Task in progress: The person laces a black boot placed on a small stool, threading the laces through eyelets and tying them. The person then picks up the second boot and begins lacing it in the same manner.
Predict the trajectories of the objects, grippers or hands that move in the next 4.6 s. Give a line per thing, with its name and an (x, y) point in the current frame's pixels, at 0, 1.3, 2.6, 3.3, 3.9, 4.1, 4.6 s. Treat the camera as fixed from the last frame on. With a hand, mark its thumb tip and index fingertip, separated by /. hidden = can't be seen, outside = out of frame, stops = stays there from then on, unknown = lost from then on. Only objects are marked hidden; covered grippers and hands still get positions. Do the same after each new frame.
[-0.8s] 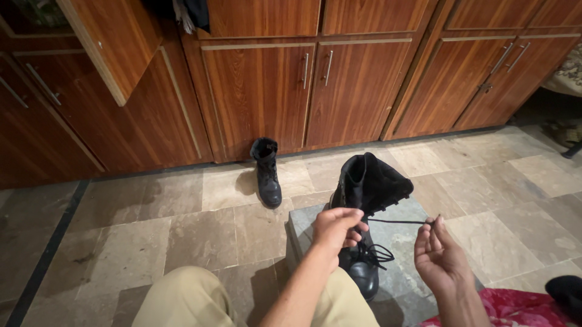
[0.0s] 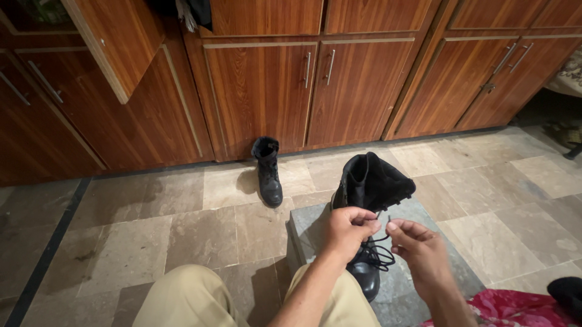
black bootlace: (378, 240) (378, 249) (385, 213) (404, 176) (418, 115) (427, 105) (457, 31)
left hand: (379, 224)/(376, 218) (377, 223)/(376, 222) (381, 216)/(384, 226) (402, 182)/(408, 187) (433, 111)/(435, 125) (431, 101)/(431, 117) (427, 65)/(434, 87)
right hand: (392, 227)/(390, 224) (381, 230)/(376, 229) (424, 173)/(416, 171) (429, 106)/(420, 115) (431, 101)/(426, 101) (446, 103)/(428, 98) outside

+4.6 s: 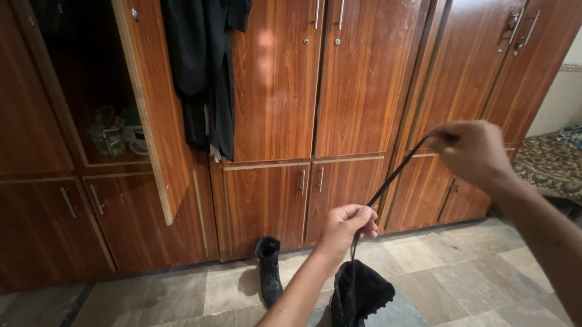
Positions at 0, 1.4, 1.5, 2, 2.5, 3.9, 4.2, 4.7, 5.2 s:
black bootlace: (382, 189) (395, 204) (396, 203) (389, 247) (399, 258) (384, 296) outside (367, 313) (363, 309)
left hand: (368, 209)/(375, 220) (371, 224)/(375, 233) (375, 219)/(378, 229) (386, 233)/(383, 243) (381, 269)/(384, 275) (342, 309)/(343, 310) (345, 306)/(346, 309) (352, 306)/(353, 306) (357, 309)/(359, 310)
right hand: (435, 146)/(429, 140) (426, 187)/(429, 184) (427, 190)/(430, 189) (397, 244)/(382, 220) (424, 241)/(419, 241) (402, 272)/(402, 270) (400, 319)/(399, 318) outside/(356, 318) (360, 316)/(369, 305)

